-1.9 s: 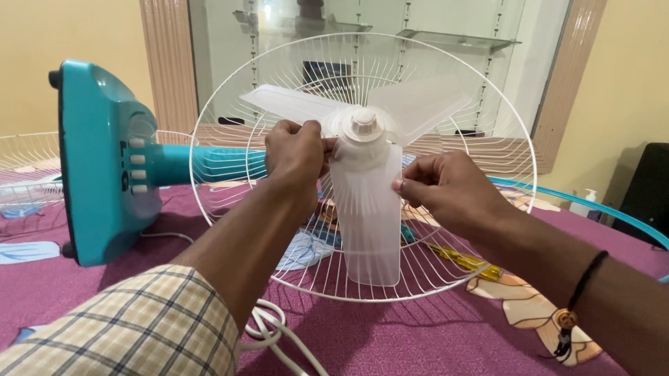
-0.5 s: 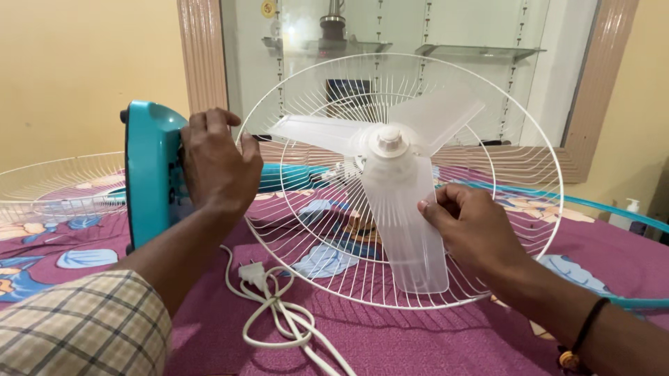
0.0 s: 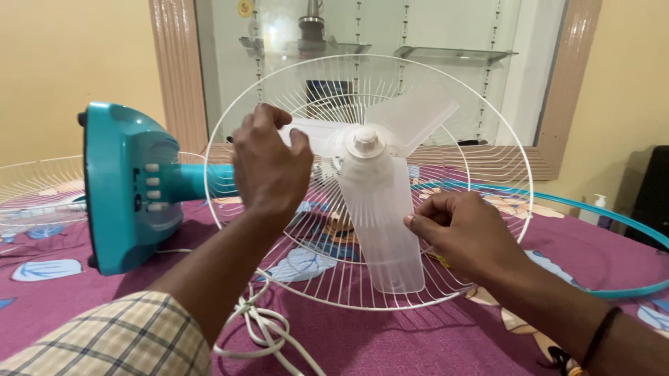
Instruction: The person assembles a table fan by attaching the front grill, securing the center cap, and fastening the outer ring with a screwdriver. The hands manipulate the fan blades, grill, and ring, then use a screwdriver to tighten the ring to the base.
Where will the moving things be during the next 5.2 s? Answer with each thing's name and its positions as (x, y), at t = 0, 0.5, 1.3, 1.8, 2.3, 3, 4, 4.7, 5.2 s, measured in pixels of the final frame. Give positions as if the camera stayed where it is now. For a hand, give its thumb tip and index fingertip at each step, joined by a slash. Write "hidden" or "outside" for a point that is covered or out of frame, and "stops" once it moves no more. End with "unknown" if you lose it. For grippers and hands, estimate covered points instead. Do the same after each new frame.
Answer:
teal table fan with rear grill: (317, 180) (317, 180) (317, 180) (317, 180) (317, 180) (317, 180) (276, 180) stops
left hand: (296, 136)/(284, 125) (328, 155)/(308, 161) (326, 159)/(305, 155) (252, 109)/(248, 103) (321, 193)/(321, 188) (326, 193)/(320, 183) (236, 209)/(204, 198) (240, 199)/(226, 194) (219, 198)/(217, 191)
right hand: (406, 216)/(416, 230) (457, 190)/(457, 199) (450, 204)/(454, 209) (389, 174)/(389, 174) (399, 199)/(407, 203) (408, 199)/(415, 221) (505, 220)/(499, 228) (491, 225)/(478, 225) (502, 223)/(496, 223)

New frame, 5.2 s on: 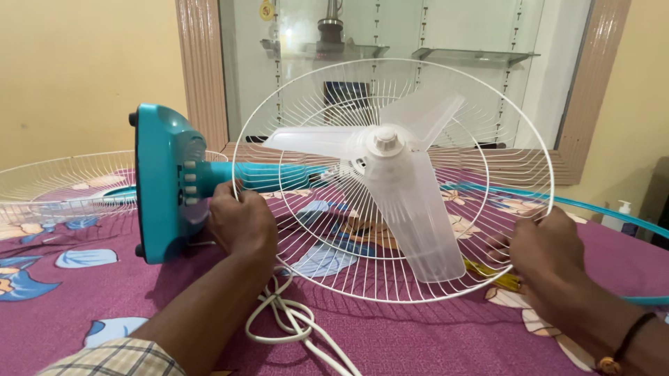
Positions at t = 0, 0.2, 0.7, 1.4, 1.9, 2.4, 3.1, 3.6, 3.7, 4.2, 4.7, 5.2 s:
white front grill with teal cap: (113, 188) (113, 188) (113, 188) (113, 188) (113, 188) (104, 182) (111, 173) (77, 38) (100, 28) outside outside (472, 35)
left hand: (245, 195)/(243, 189) (244, 190)/(243, 194) (255, 186)/(228, 171) (214, 104)/(212, 76) (81, 130)/(73, 117) (159, 223)/(142, 203) (107, 187)/(107, 190) (82, 88)/(81, 82) (101, 83)/(96, 73) (253, 39)/(247, 23) (413, 53)/(410, 28) (401, 128)/(396, 118)
right hand: (524, 226)/(518, 225) (524, 216)/(514, 213) (505, 198)/(559, 152) (378, 200)/(385, 171) (284, 186)/(289, 149) (316, 187)/(322, 154) (320, 187)/(326, 160) (323, 174)/(330, 142) (328, 166)/(335, 135) (453, 106)/(483, 94) outside/(583, 94) (630, 87)/(584, 99)

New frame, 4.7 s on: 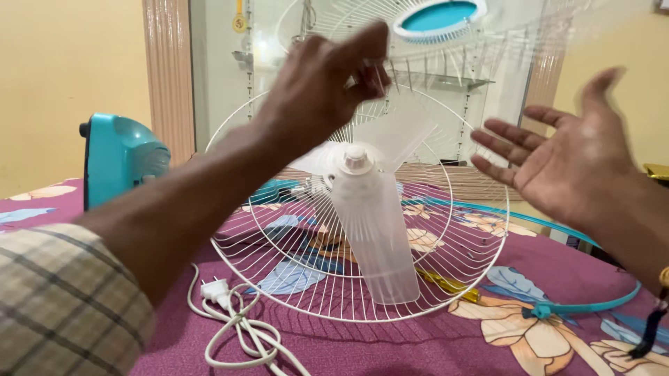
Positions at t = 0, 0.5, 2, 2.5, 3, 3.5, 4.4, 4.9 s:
white front grill with teal cap: (439, 18) (442, 63) (399, 110) (396, 79) (459, 83) (470, 81) (474, 72) (379, 109)
left hand: (389, 77)/(386, 55) (377, 146)/(372, 136) (247, 119)/(264, 125) (211, 51)/(261, 67) (418, 141)/(480, 187) (426, 115)/(464, 139) (340, 91)/(343, 95) (229, 131)/(240, 134)
right hand: (612, 84)/(538, 121) (576, 117)/(539, 125) (436, 245)/(456, 186) (447, 199)/(442, 182) (463, 150)/(463, 142) (443, 169)/(441, 165) (492, 204)/(443, 198) (553, 143)/(528, 172)

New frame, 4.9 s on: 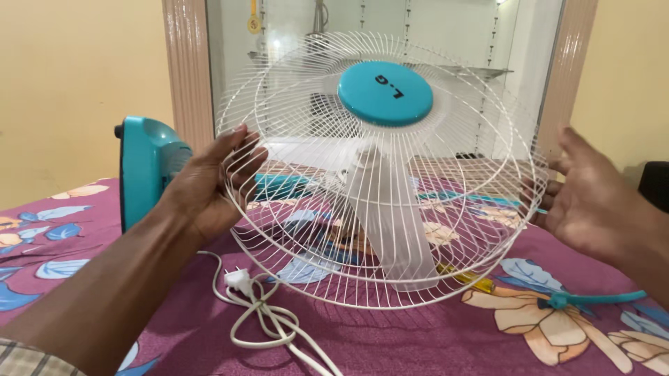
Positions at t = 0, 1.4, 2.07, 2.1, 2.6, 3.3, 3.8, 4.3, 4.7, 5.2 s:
white front grill with teal cap: (385, 104) (387, 129) (370, 135) (371, 134) (371, 141) (369, 142) (370, 143) (363, 138) stops
teal plastic ring: (512, 205) (512, 205) (512, 205) (512, 205) (512, 205) (512, 205) (512, 205) (512, 205) (512, 205) (552, 226)
left hand: (236, 131)/(247, 134) (249, 128)/(228, 161) (229, 144)/(223, 166) (229, 145)/(222, 166) (231, 156)/(223, 170) (252, 140)/(236, 144) (384, 183)/(366, 161) (375, 174)/(358, 155) (374, 178)/(358, 157) (374, 181)/(357, 159)
right hand: (565, 134)/(540, 165) (529, 150)/(522, 169) (509, 143)/(499, 159) (509, 143)/(499, 159) (514, 148)/(502, 167) (515, 155)/(516, 178) (538, 159)/(519, 184) (531, 253)/(535, 250) (570, 304)/(582, 287) (581, 275)/(572, 284)

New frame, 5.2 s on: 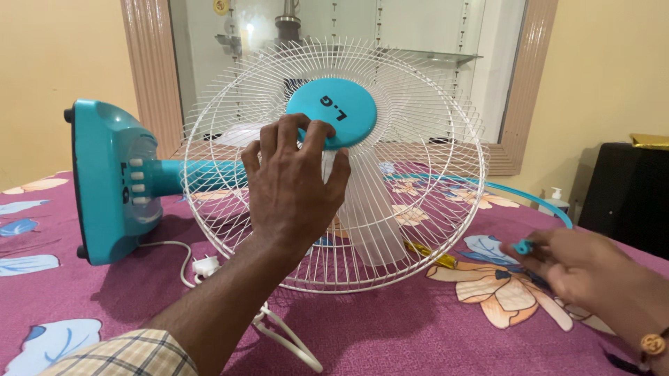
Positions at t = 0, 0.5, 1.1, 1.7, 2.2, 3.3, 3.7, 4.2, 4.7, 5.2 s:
teal plastic ring: (502, 191) (454, 126) (397, 112) (415, 130) (422, 132) (439, 175) (421, 165) (412, 162) (413, 163) (443, 162)
left hand: (342, 158)/(326, 136) (340, 155)/(321, 135) (313, 148)/(304, 130) (267, 147)/(227, 122) (181, 166)/(193, 183) (179, 162)/(195, 186) (177, 158)/(189, 186) (175, 161)/(185, 190) (173, 160)/(180, 191) (180, 161)/(192, 188)
right hand: (538, 243)/(530, 252) (495, 200)/(494, 190) (493, 200)/(484, 195) (488, 202)/(483, 193) (495, 201)/(488, 192) (457, 223)/(457, 222) (427, 221)/(430, 220) (426, 222)/(427, 222) (430, 217)/(430, 218) (475, 197)/(470, 198)

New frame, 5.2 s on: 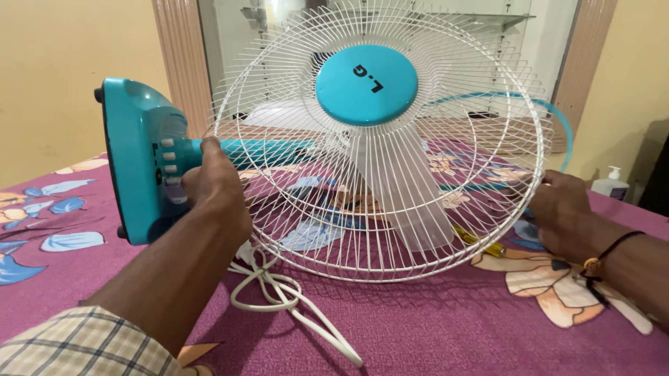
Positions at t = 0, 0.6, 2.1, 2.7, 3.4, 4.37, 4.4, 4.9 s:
white front grill with teal cap: (367, 96) (373, 98) (373, 98) (373, 98) (376, 99) (376, 76) (375, 78) (379, 92)
teal plastic ring: (491, 141) (564, 70) (396, 101) (382, 138) (376, 150) (380, 141) stops
left hand: (211, 143)/(224, 170) (233, 136)/(207, 139) (214, 147)/(193, 126) (205, 156)/(194, 139) (207, 154)/(202, 141) (213, 121)/(218, 113) stops
right hand: (522, 179)/(516, 181) (574, 151)/(576, 156) (591, 116)/(583, 103) (573, 170)/(555, 163) (552, 158)/(537, 153) (544, 125)/(528, 131) (544, 125)/(527, 132) (555, 139)/(535, 144)

